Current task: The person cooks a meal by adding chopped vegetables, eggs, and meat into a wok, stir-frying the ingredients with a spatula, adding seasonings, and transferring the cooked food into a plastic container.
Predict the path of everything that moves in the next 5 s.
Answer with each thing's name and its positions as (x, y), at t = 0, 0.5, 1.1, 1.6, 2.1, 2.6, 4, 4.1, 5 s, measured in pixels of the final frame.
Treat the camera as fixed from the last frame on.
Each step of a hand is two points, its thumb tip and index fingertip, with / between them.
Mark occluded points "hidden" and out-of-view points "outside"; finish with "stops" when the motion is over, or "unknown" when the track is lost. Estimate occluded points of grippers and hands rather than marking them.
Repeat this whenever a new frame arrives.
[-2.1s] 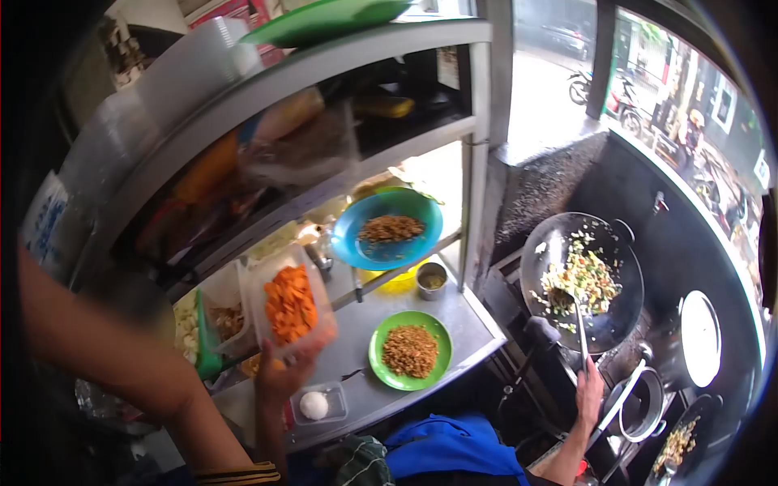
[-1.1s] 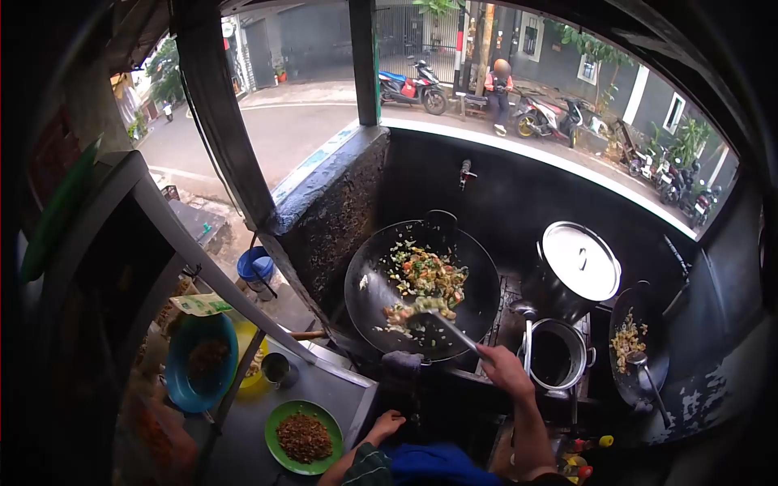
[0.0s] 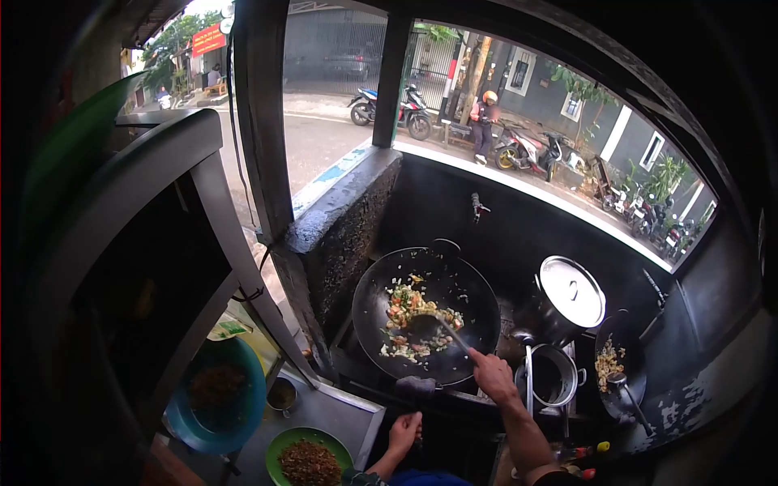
large black wok: (425, 316) (430, 334) (428, 335) (430, 325) (433, 338) (430, 324) (429, 340) (430, 332) (429, 319)
long metal spatula: (451, 333) (462, 369) (456, 344) (471, 371) (448, 345) (463, 358) (471, 380) (453, 357) (457, 379)
gray pot-holder cloth: (416, 388) (420, 401) (421, 413) (419, 398) (423, 417) (417, 388) (417, 411) (417, 401) (420, 389)
left hand: (418, 415)/(419, 421) (425, 393)/(425, 397) (424, 407)/(422, 408) (425, 392)/(425, 394) (426, 411)/(426, 412) (422, 381)/(425, 386) (424, 406)/(424, 407) (424, 399)/(422, 399) (425, 432)/(416, 435)
right hand: (472, 369)/(466, 351) (509, 395)/(495, 382) (484, 388)/(484, 367) (503, 403)/(502, 387) (478, 392)/(478, 371) (495, 395)/(495, 379) (507, 414)/(507, 396) (479, 396)/(482, 378) (479, 441)/(485, 422)

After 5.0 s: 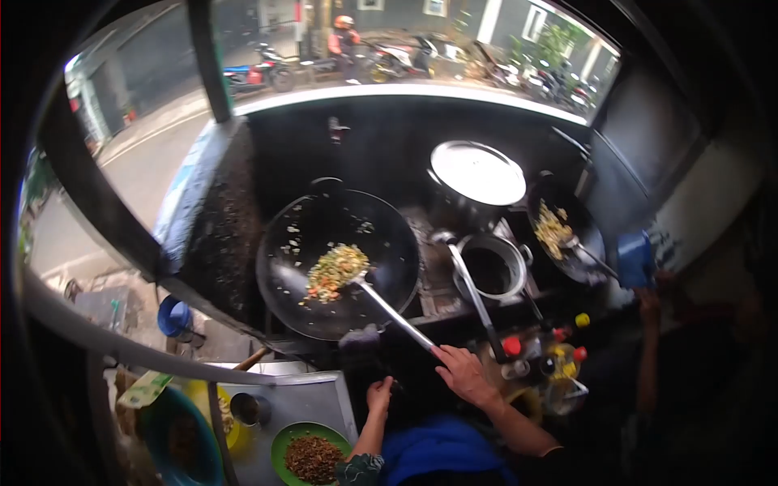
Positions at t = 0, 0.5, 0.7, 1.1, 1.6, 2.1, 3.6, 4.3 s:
small metal seasoning spoon: hidden (572, 394) (572, 394) (575, 401) (574, 402) (569, 396) (559, 319) (573, 395)
left hand: (392, 376)/(388, 381) (400, 384)/(391, 381) (401, 386)/(395, 378) (397, 383)/(383, 381) (402, 410)/(391, 409) (401, 385)/(390, 387) (423, 415)/(418, 409) (447, 417)/(441, 412)
right hand: (441, 369)/(436, 347) (556, 407)/(558, 400) (583, 396)/(587, 393) (581, 398)/(580, 396) (596, 410)/(592, 408) (575, 400)/(571, 399) (601, 327)/(591, 325) (582, 399)/(580, 398)

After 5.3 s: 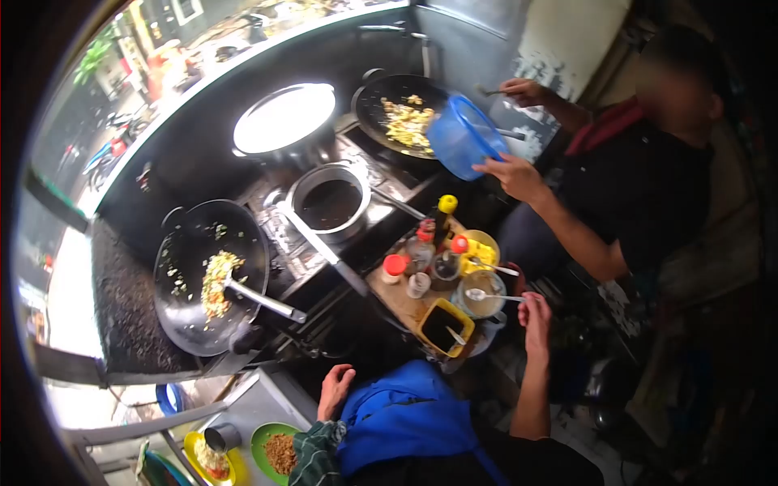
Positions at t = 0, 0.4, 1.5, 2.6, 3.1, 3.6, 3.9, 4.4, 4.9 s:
large black wok: (212, 277) (212, 277) (212, 277) (212, 277) (212, 277) (210, 279) (221, 298) (221, 292) (219, 286)
long metal spatula: (257, 298) (257, 298) (257, 298) (212, 278) (225, 288) (210, 283) (239, 304) (234, 293) (224, 287)
gray pot-holder cloth: (247, 338) (247, 338) (247, 338) (247, 338) (247, 338) (244, 332) (251, 354) (255, 350) (256, 346)
small metal seasoning spoon: (494, 296) (346, 258) hidden hidden hidden hidden hidden hidden hidden
left hand: (353, 372)/(350, 366) (335, 376)/(333, 371) (345, 388)/(341, 384) (309, 357)/(303, 358) (310, 353)/(306, 360) (226, 327)/(248, 323) (239, 347)/(250, 346) (248, 344)/(256, 346) (249, 342)/(253, 340)
right hand: (529, 295)/(524, 295) (385, 240)/(380, 240) (389, 289)/(392, 287) (229, 305)/(218, 291) (246, 299)/(235, 287) (236, 301)/(223, 287) (255, 313)/(242, 301) (252, 299)/(236, 289) (246, 301)/(233, 288)

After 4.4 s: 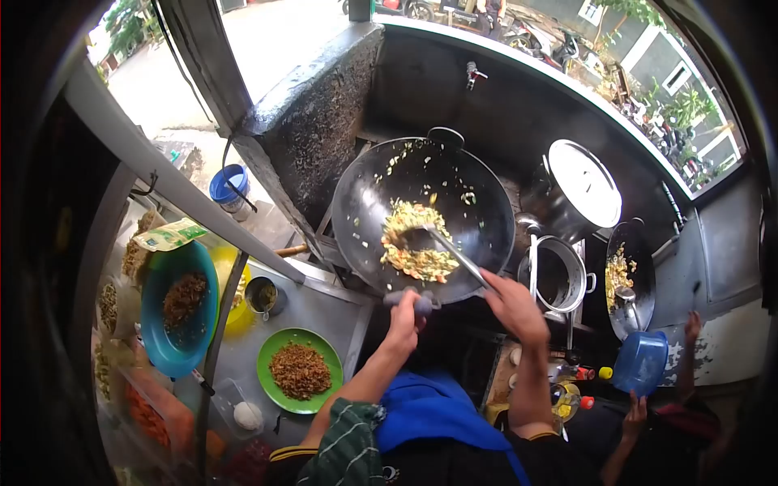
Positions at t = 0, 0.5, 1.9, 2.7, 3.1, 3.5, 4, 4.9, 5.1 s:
large black wok: (422, 221) (424, 214) (419, 194) stops
long metal spatula: (456, 254) (445, 233) (429, 240) (473, 218) (483, 248) (494, 276) (456, 323) (448, 432) (451, 438)
gray pot-holder cloth: (410, 301) (413, 299) (405, 275) stops
small sauce spoon: (505, 435) (505, 435) (505, 435) (505, 435) (505, 435) (505, 435) (505, 435) (505, 448) (515, 458)
left hand: (416, 295)/(419, 302) (417, 293)/(418, 294) (414, 310)/(412, 314) (416, 336)/(406, 339) (416, 340)/(408, 336) (426, 335)/(413, 325) (456, 411)/(451, 392) (406, 474)/(401, 460) (412, 474)/(406, 457)
right hand: (490, 295)/(488, 271) (469, 278)/(472, 257) (457, 282)/(455, 260) (481, 277)/(488, 259) (493, 304)/(501, 286) (500, 339)/(506, 323) (474, 437)/(476, 429) (525, 445)/(530, 442) (530, 463)/(535, 460)

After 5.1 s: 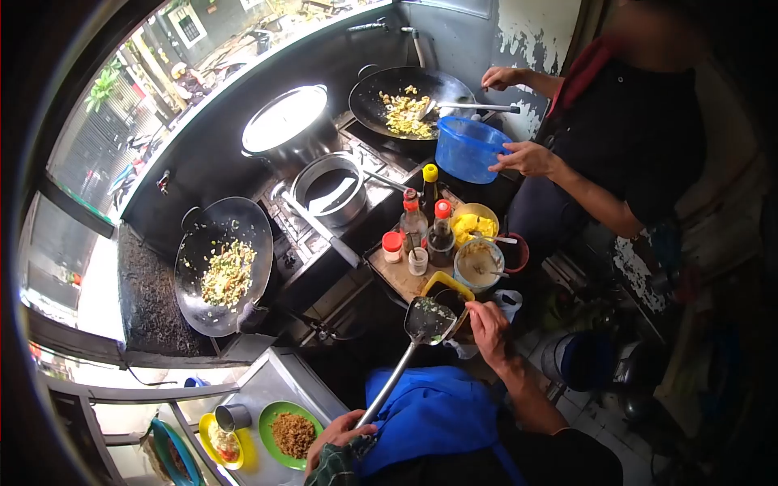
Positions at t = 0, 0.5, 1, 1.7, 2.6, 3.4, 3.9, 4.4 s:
long metal spatula: (400, 368) (401, 368) (389, 372) (392, 369) (393, 367) (190, 281) (197, 276) (214, 301)
small sauce spoon: (458, 323) (452, 312) (459, 317) (445, 312) (464, 313) hidden hidden hidden
left hand: (377, 429)/(373, 419) (376, 425)/(375, 420) (369, 429)/(366, 425) (371, 424)/(370, 421) (370, 428)/(371, 424) (238, 311)/(240, 304) (228, 315)/(233, 306) (270, 379)/(278, 370)
right hand: (475, 310)/(474, 303) (468, 327)/(464, 319) (471, 308)/(469, 302) (465, 327)/(459, 319) (479, 314)/(477, 308) (286, 330)/(280, 318) (237, 302)/(231, 281) (244, 301)/(231, 287)

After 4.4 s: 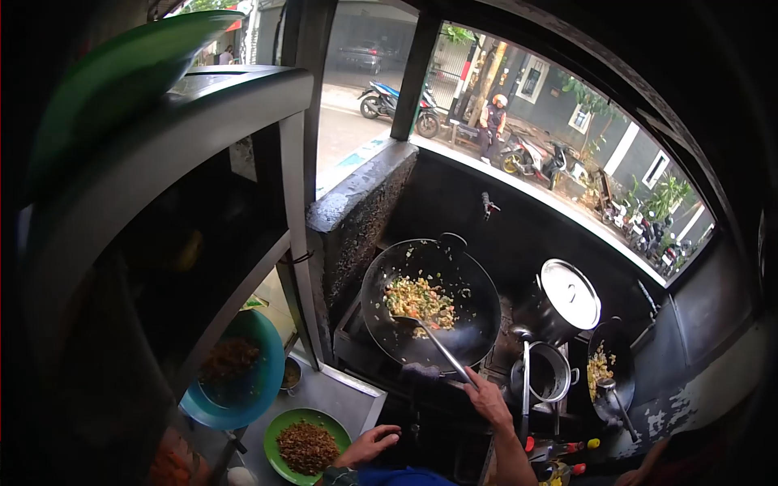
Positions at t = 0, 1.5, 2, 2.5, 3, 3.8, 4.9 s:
large black wok: (430, 305) (440, 330) (437, 311) (437, 310) (441, 312) (451, 317) (452, 335)
long metal spatula: (440, 346) (472, 341) (471, 348) (461, 329) (461, 356) (466, 360) (470, 342)
gray pot-holder cloth: (421, 372) (426, 397) (424, 373) (420, 374) (422, 371) (423, 413) (424, 400)
left hand: (398, 437)/(400, 431) (433, 391)/(435, 396) (428, 360)/(431, 372) (422, 429)/(412, 426) (427, 363)/(426, 372) (426, 409)/(430, 405) (427, 394)/(431, 398)
right hand: (465, 385)/(468, 364) (491, 375)/(494, 354) (499, 379)/(497, 361) (475, 361)/(477, 344) (492, 388)/(488, 371) (504, 386)/(496, 370) (496, 375)/(494, 357)

